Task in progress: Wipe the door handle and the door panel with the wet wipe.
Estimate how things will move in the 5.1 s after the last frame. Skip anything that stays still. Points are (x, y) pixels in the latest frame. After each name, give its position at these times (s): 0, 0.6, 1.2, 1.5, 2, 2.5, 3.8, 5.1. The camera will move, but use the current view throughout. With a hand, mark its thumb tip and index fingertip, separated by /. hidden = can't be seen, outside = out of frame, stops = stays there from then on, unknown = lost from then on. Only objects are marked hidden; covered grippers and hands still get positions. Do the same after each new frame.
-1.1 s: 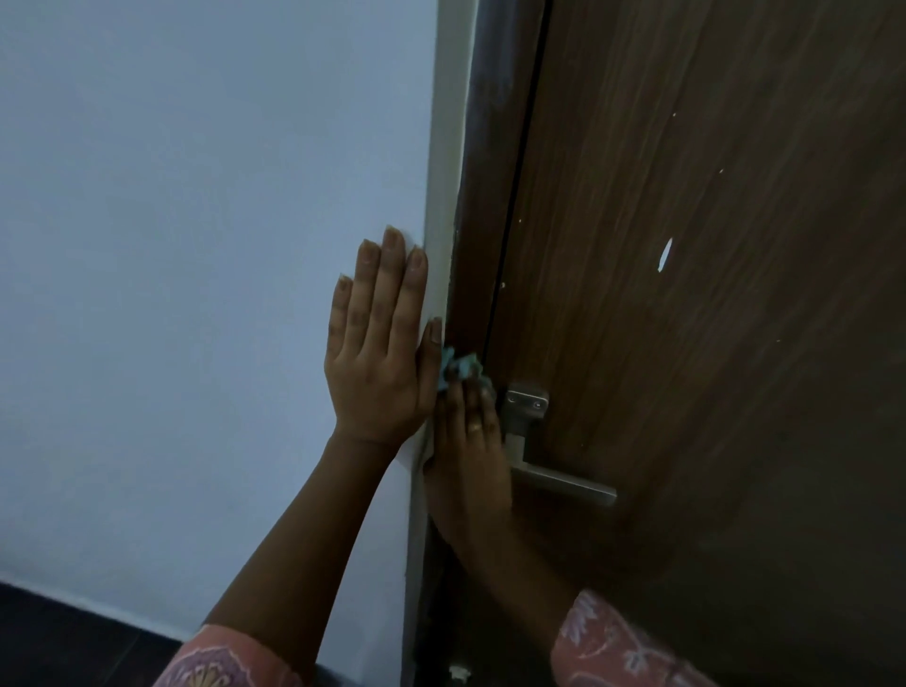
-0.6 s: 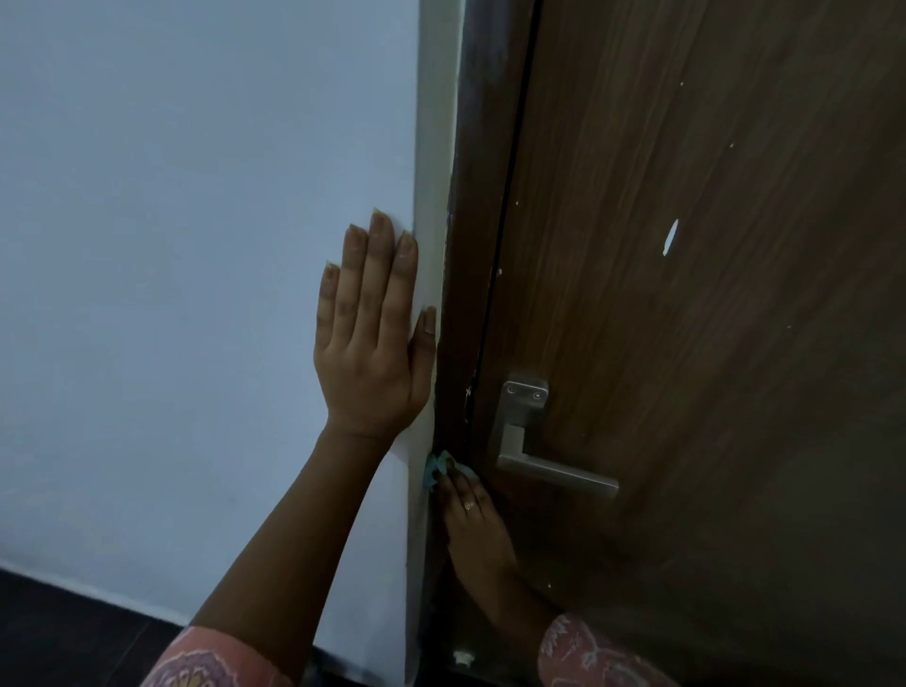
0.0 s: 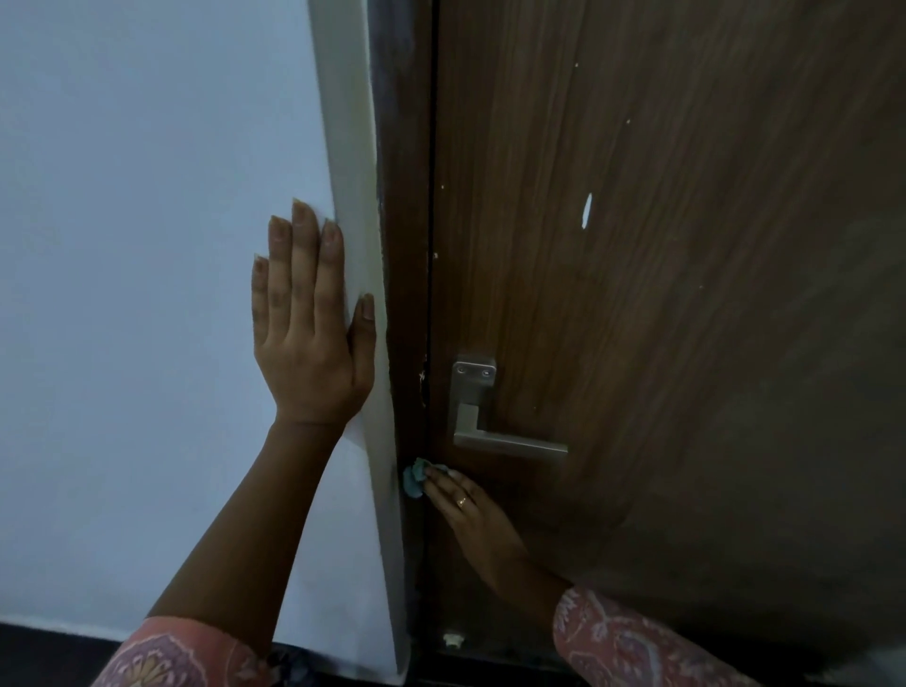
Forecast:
crumpled blue-green wet wipe: (419, 476) (504, 479) (569, 425) (559, 359) (548, 296) (687, 321) (599, 432) hidden
right hand: (458, 531)/(432, 480) (548, 534)/(519, 498) (592, 479)/(574, 428) (591, 414)/(564, 360) (567, 358)/(556, 310) (676, 347)/(697, 318) (602, 456)/(598, 435) unknown

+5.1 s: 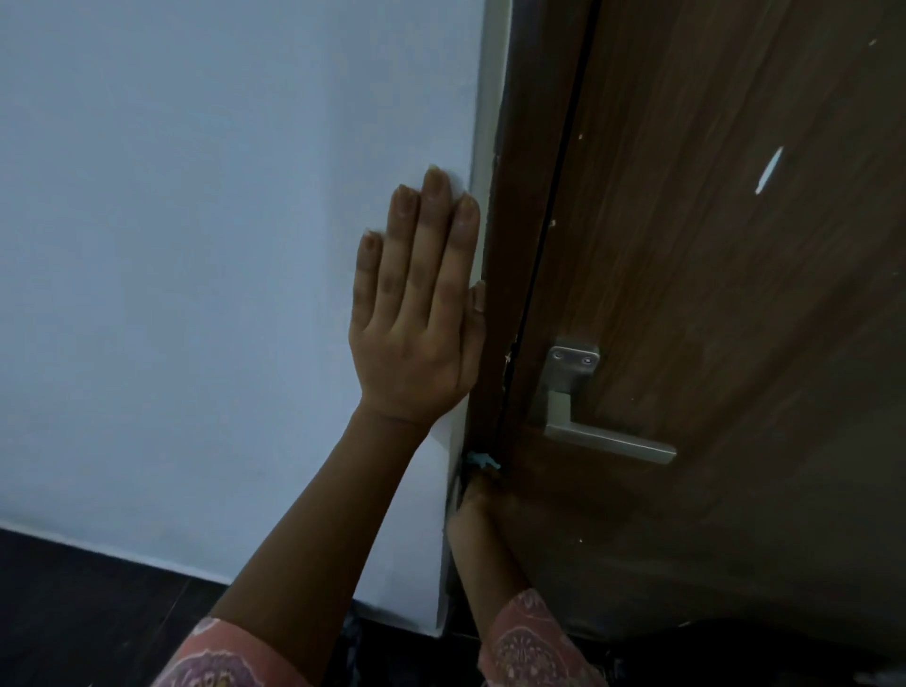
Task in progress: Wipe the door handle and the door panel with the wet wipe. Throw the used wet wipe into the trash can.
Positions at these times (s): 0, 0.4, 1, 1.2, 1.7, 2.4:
crumpled blue-green wet wipe: hidden (487, 425) (501, 525) (444, 564) (229, 661) (222, 666)

